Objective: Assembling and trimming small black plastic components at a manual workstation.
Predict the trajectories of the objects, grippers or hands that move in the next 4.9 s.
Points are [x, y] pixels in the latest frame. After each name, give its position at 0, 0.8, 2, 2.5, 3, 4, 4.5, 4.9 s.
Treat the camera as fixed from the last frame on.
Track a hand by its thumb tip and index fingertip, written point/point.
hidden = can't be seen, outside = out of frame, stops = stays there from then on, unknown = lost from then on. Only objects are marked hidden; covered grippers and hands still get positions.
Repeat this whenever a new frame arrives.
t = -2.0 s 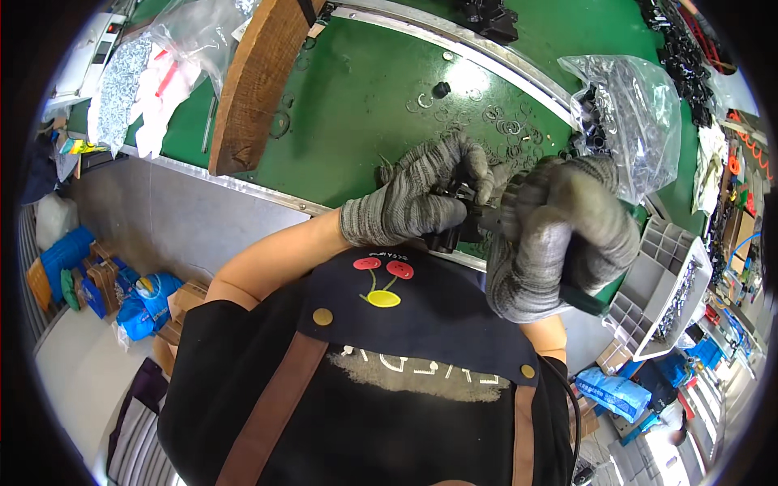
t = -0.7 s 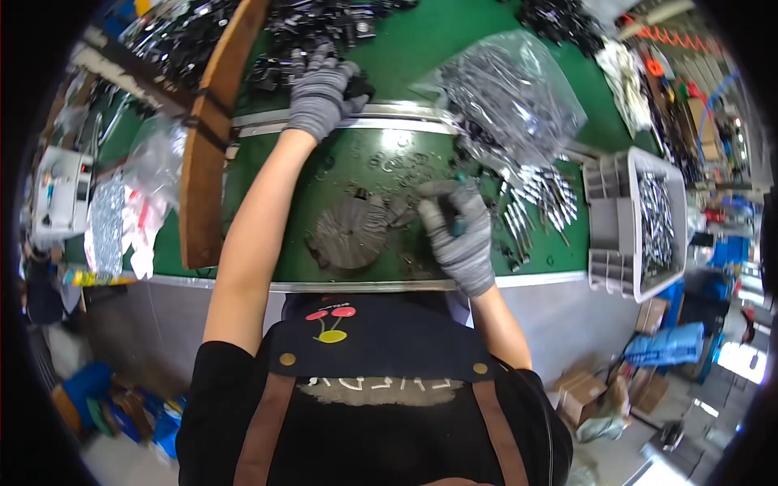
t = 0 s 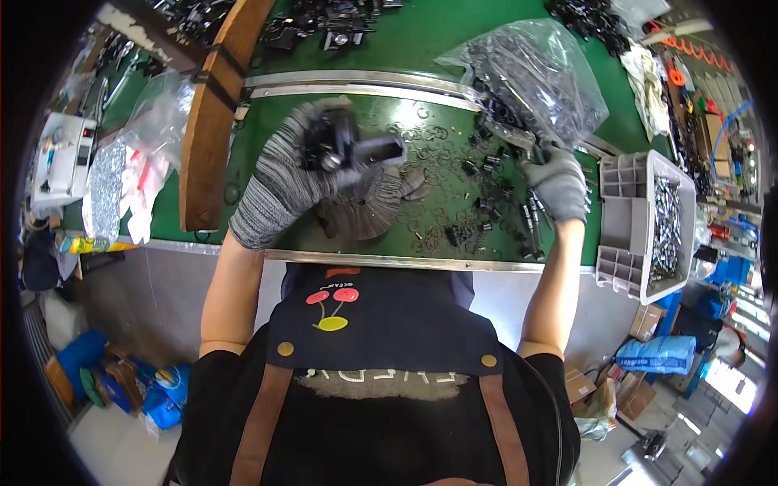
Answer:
green-handled pliers: [525, 143] [428, 174] [494, 154] [500, 159] [494, 163] [392, 166] [328, 176] [330, 176]
black plastic latch assembly: [349, 146] [347, 215] [356, 206] [361, 204] [364, 207] [349, 212] [340, 213] [336, 213]
silver metal pin with cylindrical head: hidden [372, 178] [361, 181] [366, 181] [369, 186] [374, 197] [388, 194] [387, 197]
left hand: [364, 168]/[349, 110] [353, 217]/[369, 172] [353, 177]/[372, 171] [357, 174]/[378, 173] [362, 179]/[379, 178] [364, 179]/[389, 169] [380, 189]/[390, 169] [384, 194]/[389, 172]
right hand: [529, 160]/[538, 153] [368, 187]/[382, 159] [486, 170]/[517, 121] [495, 165]/[526, 123] [482, 176]/[504, 125] [453, 158]/[485, 35] [332, 196]/[377, 69] [331, 219]/[362, 96]

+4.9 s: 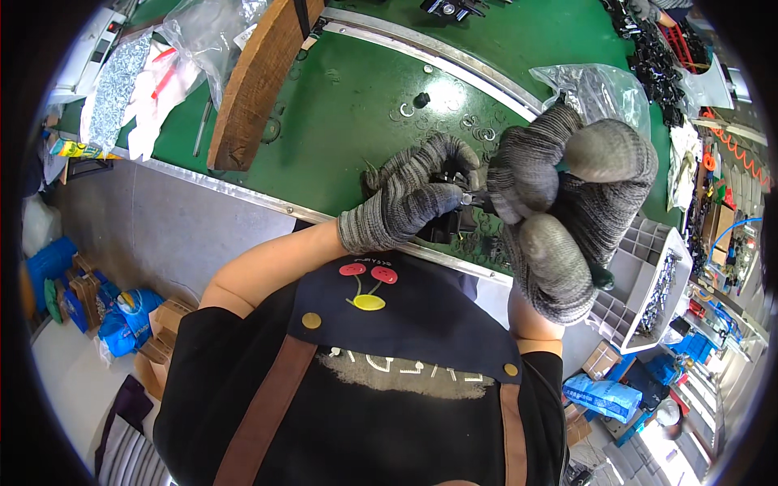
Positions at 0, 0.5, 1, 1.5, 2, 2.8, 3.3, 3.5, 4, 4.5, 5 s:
green-handled pliers: [525, 204] [549, 215] [538, 214] [565, 206] [509, 297] [593, 235] [610, 221] [558, 227] [520, 234] [523, 228] [504, 225]
black plastic latch assembly: [445, 214] [430, 215] [418, 217] [407, 218] [416, 215] [435, 210] [434, 211] [436, 212] [441, 221] stops
silver metal pin with cylindrical head: [466, 198] hidden hidden hidden hidden [439, 196] [443, 199] [443, 198] [453, 206] stops
left hand: [466, 195]/[472, 171] [417, 220]/[433, 197] [401, 218]/[421, 200] [438, 195]/[450, 160] [449, 179]/[456, 167] [444, 177]/[462, 154] [438, 167]/[463, 164] [443, 164]/[461, 163] [462, 176]/[469, 170] stops
right hand: [522, 259]/[584, 136] [510, 211]/[529, 164] [509, 201]/[530, 159] [492, 228]/[529, 135] [418, 283]/[414, 203] [560, 311]/[636, 184] [589, 197]/[634, 172] [604, 241]/[668, 175] [522, 236]/[581, 189] [532, 302]/[639, 209] [508, 281]/[573, 207]

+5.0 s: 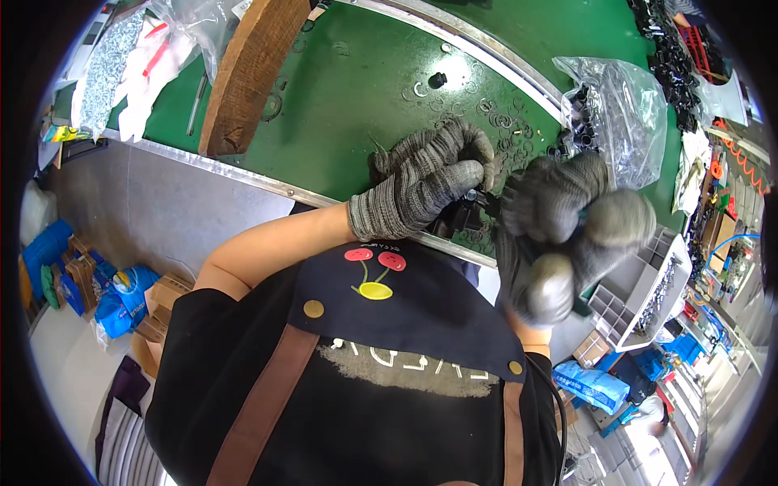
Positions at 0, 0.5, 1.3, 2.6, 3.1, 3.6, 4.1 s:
green-handled pliers: [535, 241] [537, 244] [561, 247] [502, 217] [593, 262] [544, 265] [542, 249]
black plastic latch assembly: [459, 214] [459, 216] hidden [441, 208] [447, 212] [448, 216] [441, 208]
left hand: [481, 169]/[486, 162] [481, 177]/[489, 166] [464, 184]/[471, 133] [469, 201]/[488, 159] [462, 204]/[485, 161] [457, 217]/[486, 162] [450, 208]/[484, 150]
right hand: [534, 303]/[607, 228] [550, 268]/[587, 218] [543, 195]/[571, 173] [459, 218]/[474, 183] [517, 212]/[627, 160] [530, 240]/[636, 242] [571, 223]/[620, 214]

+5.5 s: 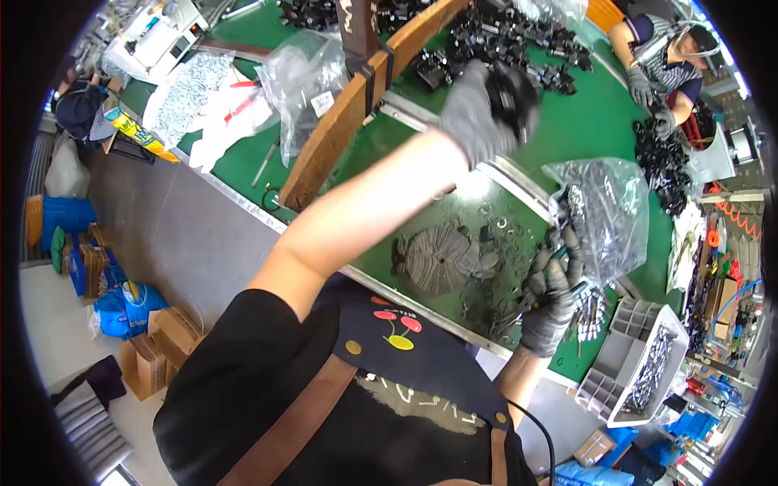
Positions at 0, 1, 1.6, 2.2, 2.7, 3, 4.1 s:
green-handled pliers: [553, 273] [560, 312] [557, 272] [499, 274] [585, 298] [555, 309] [563, 307]
black plastic latch assembly: hidden [469, 197] [458, 270] stops
silver metal pin with cylindrical head: hidden hidden [508, 254] [464, 259] hidden hidden [460, 253]
left hand: [477, 56]/[508, 68] [466, 132]/[503, 166] [468, 212]/[492, 242] [467, 223]/[486, 242] [477, 251]/[485, 252] [474, 242]/[483, 248] [475, 235]/[483, 244]
right hand: [554, 265]/[566, 235] [554, 318]/[562, 314] [521, 257]/[530, 248] [469, 270]/[500, 242] [587, 298]/[627, 286] [571, 302]/[599, 313] [583, 295]/[602, 303]

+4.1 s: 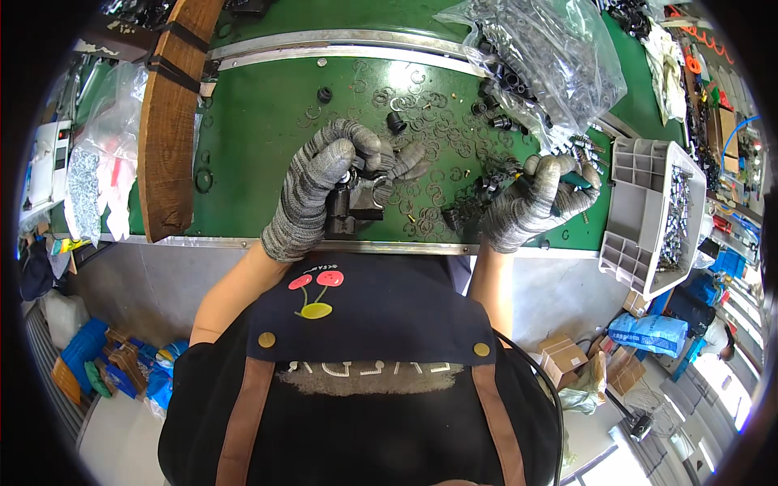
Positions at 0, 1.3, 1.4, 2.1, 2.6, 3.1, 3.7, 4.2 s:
green-handled pliers: [535, 182] [351, 155] [330, 153] [328, 201] [322, 242] [337, 167] [529, 131] [527, 129]
black plastic latch assembly: [353, 202] [364, 195] [364, 193] [355, 209] [358, 215] [347, 226] [344, 214] [345, 213]
silver metal pin with cylindrical head: [344, 177] hidden hidden hidden hidden hidden [347, 199] [347, 201]
left hand: [347, 147]/[373, 148] [359, 154]/[382, 127] [361, 156]/[383, 127] [357, 178]/[378, 138] [365, 180]/[382, 131] [363, 172]/[370, 144] [315, 167]/[375, 149] [307, 171]/[368, 154]
right hand: [556, 159]/[588, 162] [455, 47]/outside [385, 63]/outside [282, 246]/[263, 170] [321, 223]/[353, 104] [274, 197]/[296, 103] [528, 132]/[528, 115] [518, 133]/[518, 113]

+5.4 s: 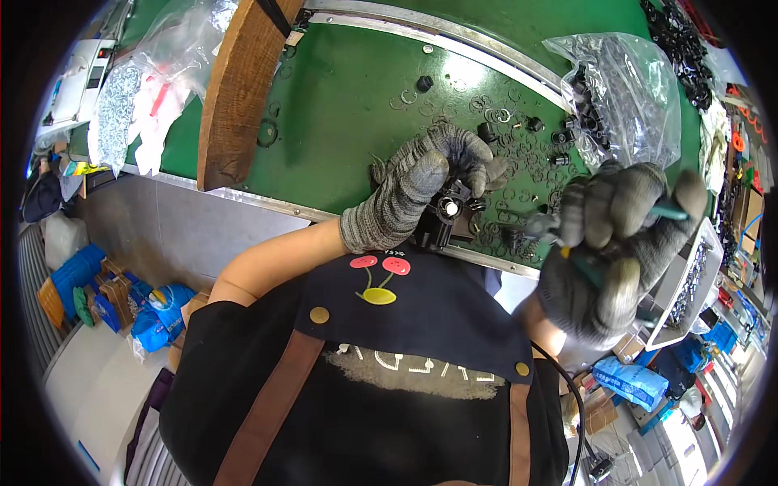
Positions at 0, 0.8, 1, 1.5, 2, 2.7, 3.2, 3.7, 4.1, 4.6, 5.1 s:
green-handled pliers: [574, 237] [491, 276] [498, 269] [506, 279] [470, 273] [504, 265] [483, 280] [512, 284] [593, 142] [503, 199] [514, 237]
black plastic latch assembly: [445, 219] [450, 231] [456, 232] [451, 232] [453, 237] [459, 232] [449, 232] [450, 203] [441, 223] [439, 224] [436, 218]
silver metal pin with cylindrical head: [451, 209] [456, 216] [457, 218] [460, 222] [464, 221] [470, 220] [460, 221] [453, 216] [448, 212] hidden hidden
left hand: [436, 155]/[490, 161] [473, 181]/[496, 170] [479, 187]/[495, 174] [467, 188]/[491, 172] [477, 187]/[493, 174] [476, 177]/[494, 171] [462, 186]/[490, 167] [473, 215]/[484, 169] [452, 190]/[480, 160] [454, 203]/[479, 154] [447, 236]/[479, 160]
right hand: [613, 261]/[680, 143] [464, 307]/[579, 246] [491, 327]/[578, 264] [557, 405]/[661, 323] [469, 355]/[579, 281] [535, 344]/[589, 278] [509, 376]/[554, 299] [453, 323]/[511, 266] [542, 136]/[558, 116] [458, 199]/[474, 189] [468, 227]/[490, 212]

